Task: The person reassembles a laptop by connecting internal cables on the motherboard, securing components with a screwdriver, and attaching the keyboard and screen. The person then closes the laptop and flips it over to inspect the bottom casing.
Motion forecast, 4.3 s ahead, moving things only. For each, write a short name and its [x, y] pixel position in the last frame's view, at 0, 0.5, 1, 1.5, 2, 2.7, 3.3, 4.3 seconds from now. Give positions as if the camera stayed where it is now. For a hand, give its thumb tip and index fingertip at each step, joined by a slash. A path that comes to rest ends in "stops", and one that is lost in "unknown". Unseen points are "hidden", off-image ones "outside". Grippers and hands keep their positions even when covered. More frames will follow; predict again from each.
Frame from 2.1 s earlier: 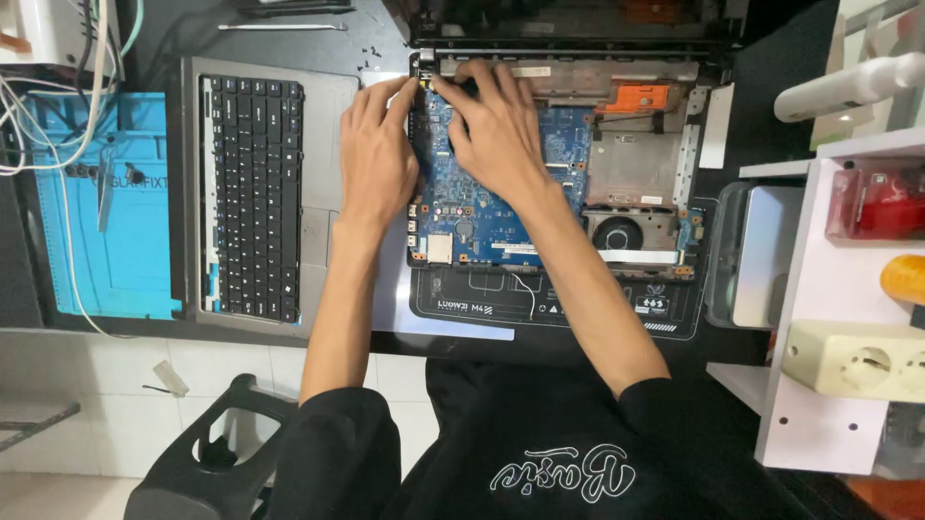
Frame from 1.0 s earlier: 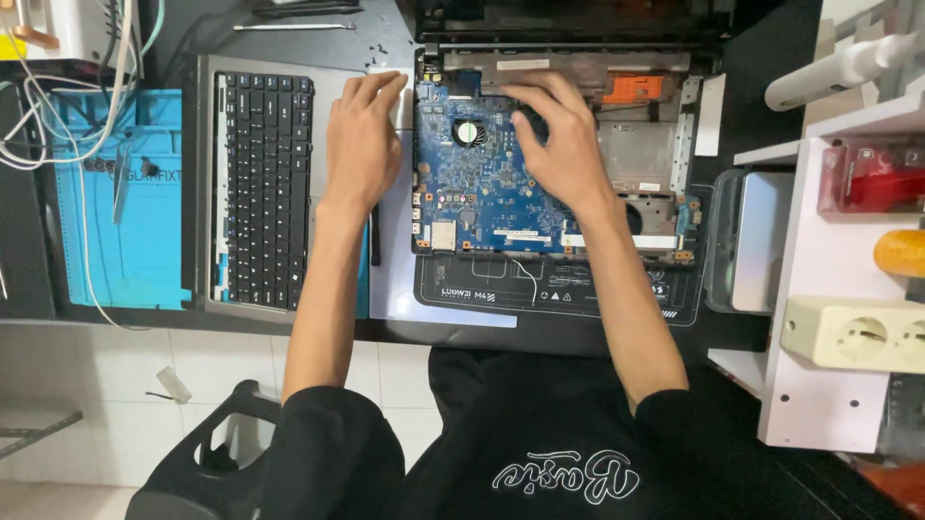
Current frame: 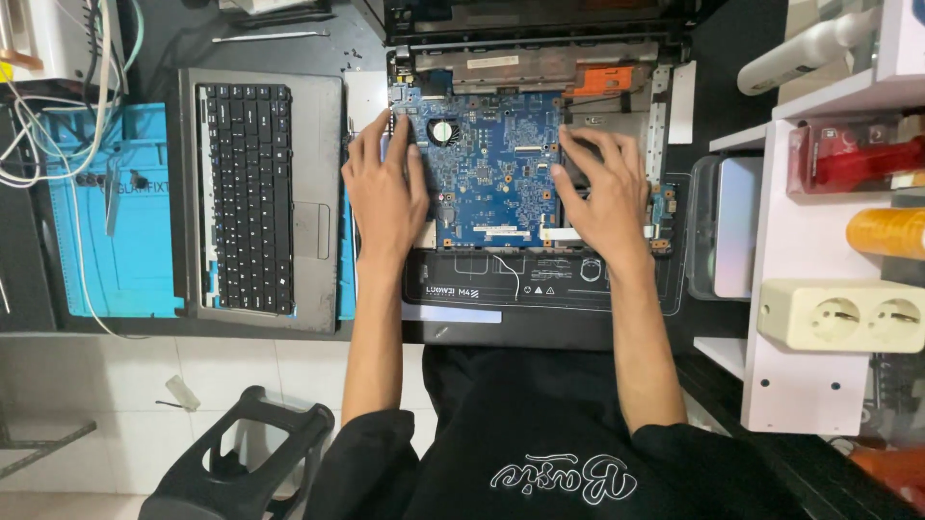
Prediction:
left hand: [412, 152]/[401, 118] [425, 151]/[406, 114] [429, 113]/[403, 83] [432, 111]/[401, 79] [427, 123]/[405, 88] [428, 131]/[413, 94] [425, 135]/[395, 78] [427, 126]/[396, 73]
right hand: [555, 170]/[561, 133] [557, 175]/[560, 134] [556, 176]/[562, 134] [558, 175]/[562, 133] [453, 97]/[449, 74] [423, 83]/[424, 70] [418, 75]/[422, 72] [419, 83]/[410, 75]

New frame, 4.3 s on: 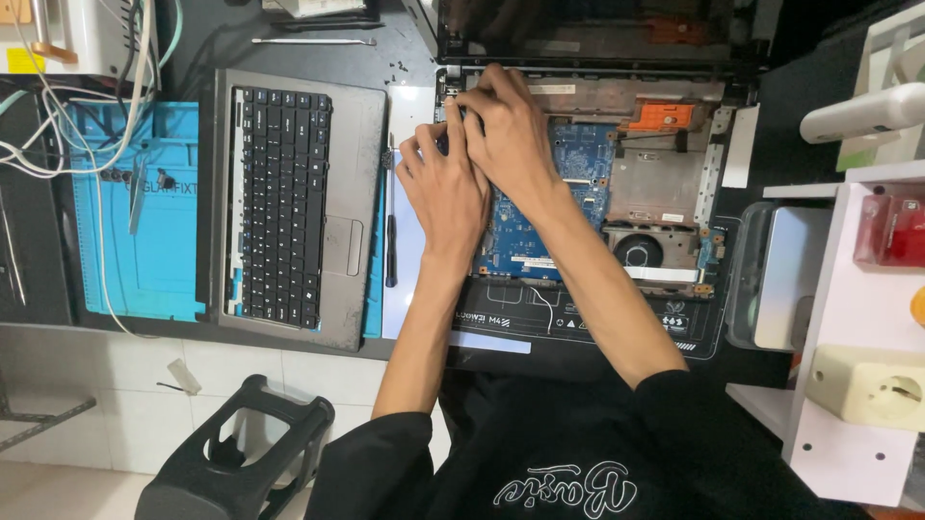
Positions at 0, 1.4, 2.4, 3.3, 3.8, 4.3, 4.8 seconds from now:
white flat ribbon cable: [649, 273] [649, 273] [649, 273] [649, 273] [649, 273] [670, 284] [666, 279]
left hand: [472, 154]/[448, 100] [470, 149]/[450, 96] [487, 200]/[471, 158] [483, 200]/[473, 157] stops
right hand: [470, 110]/[461, 102] [474, 111]/[465, 99] [600, 194]/[616, 154] [615, 195]/[612, 150] [613, 190]/[617, 151] [598, 284]/[598, 268] [596, 285]/[596, 265]

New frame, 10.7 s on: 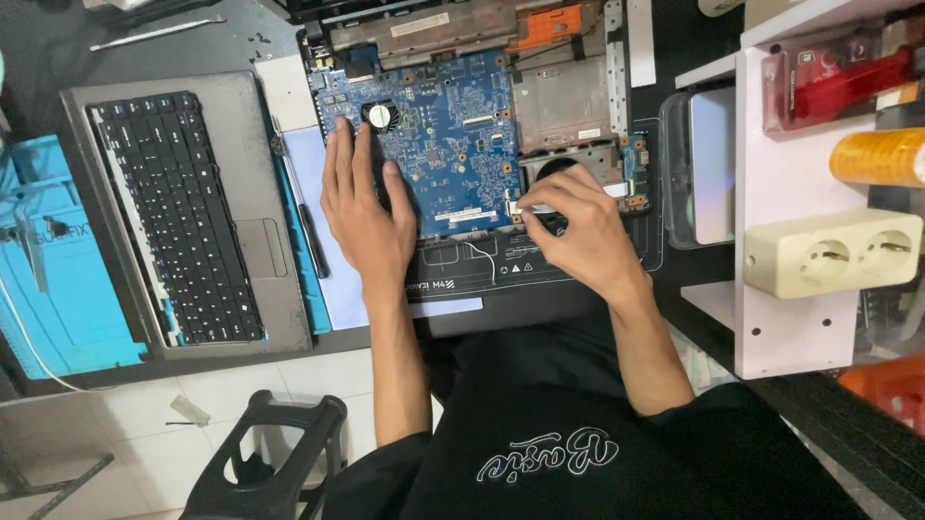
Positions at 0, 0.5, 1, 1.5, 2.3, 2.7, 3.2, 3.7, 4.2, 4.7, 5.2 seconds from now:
left hand: [387, 167]/[363, 128] [387, 166]/[363, 126] [386, 167]/[362, 127] [386, 167]/[361, 127] [387, 166]/[362, 126] [497, 203]/[469, 155] [505, 204]/[471, 149] [505, 206]/[472, 149] [510, 205]/[472, 148] [510, 207]/[471, 151] [498, 216]/[471, 159]
right hand: [525, 216]/[522, 204] [530, 218]/[519, 208] [530, 219]/[524, 194] [545, 211]/[539, 193] [536, 200]/[528, 193] stops

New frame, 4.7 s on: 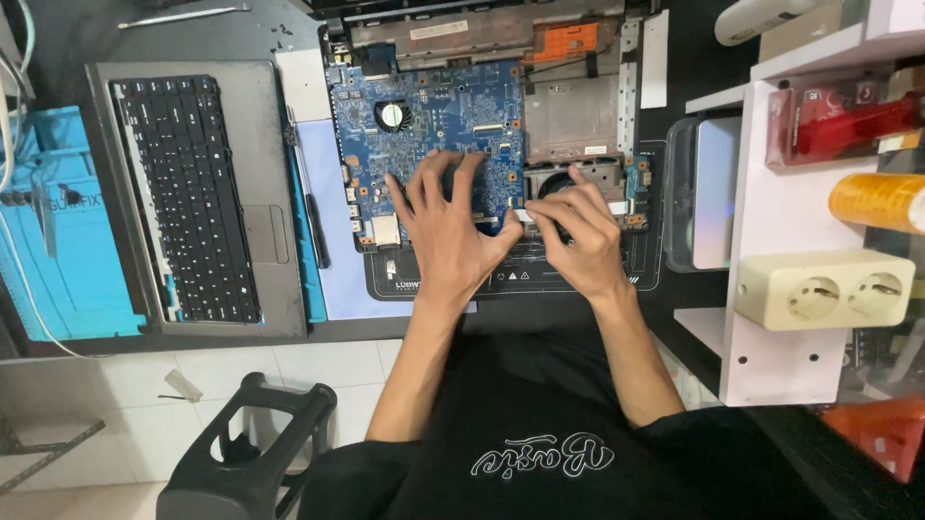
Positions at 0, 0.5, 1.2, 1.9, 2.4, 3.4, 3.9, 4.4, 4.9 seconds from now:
black-handled screwdriver: [309, 199] [309, 199] [309, 199] [309, 199] [309, 199] [310, 206] [188, 157] [123, 5] [123, 10]
left hand: [510, 214]/[476, 156] [497, 222]/[475, 164] [484, 230]/[471, 192] [397, 242]/[388, 215] [395, 241]/[389, 219] [312, 242]/[299, 237] [140, 171]/[140, 181] outside outside
right hand: [533, 210]/[531, 202] [532, 212]/[530, 204] [530, 213]/[528, 207] [534, 215]/[528, 208] [557, 209]/[559, 177] [397, 208]/[388, 151] [399, 208]/[388, 151] [397, 208]/[383, 148] [391, 185]/[382, 127]

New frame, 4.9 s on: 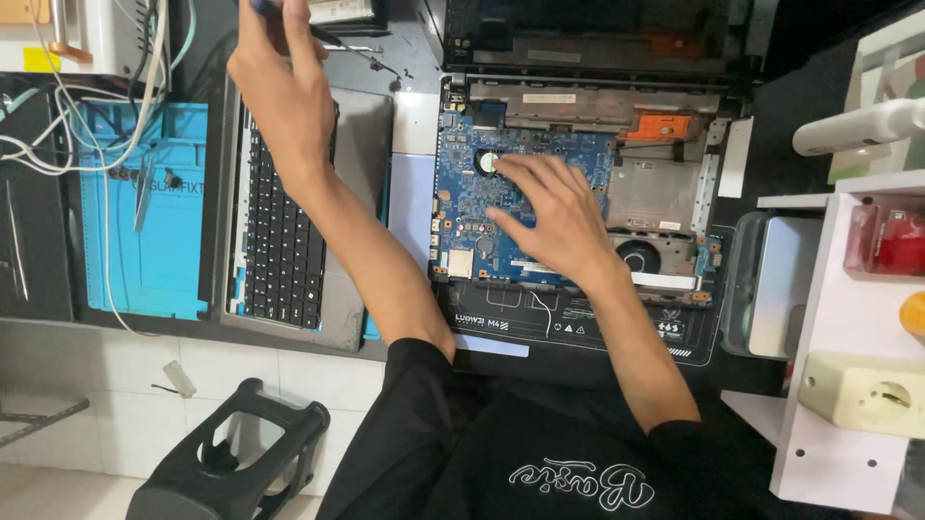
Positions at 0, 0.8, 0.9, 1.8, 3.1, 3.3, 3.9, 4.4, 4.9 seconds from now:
black-handled screwdriver: [309, 30] [460, 96] [460, 94] [437, 102] [413, 105] [423, 109] [432, 81] [444, 84] [446, 85]
tiny black screw: [374, 65] [521, 150] [522, 149] [518, 146] [471, 132] [472, 128] [473, 136] stops
left hand: outside/[294, 17] [453, 55]/[444, 74] [453, 55]/[443, 80] [425, 73]/[414, 90] [419, 84]/[399, 98] [428, 104]/[418, 98] [438, 98]/[417, 74] [420, 109]/[429, 82] [417, 104]/[432, 77]
right hand: [492, 214]/[498, 164] [515, 172]/[515, 157] [519, 168]/[516, 159] [512, 193]/[526, 123] [487, 201]/[484, 156] [486, 200]/[482, 151] [486, 198]/[480, 139] stops

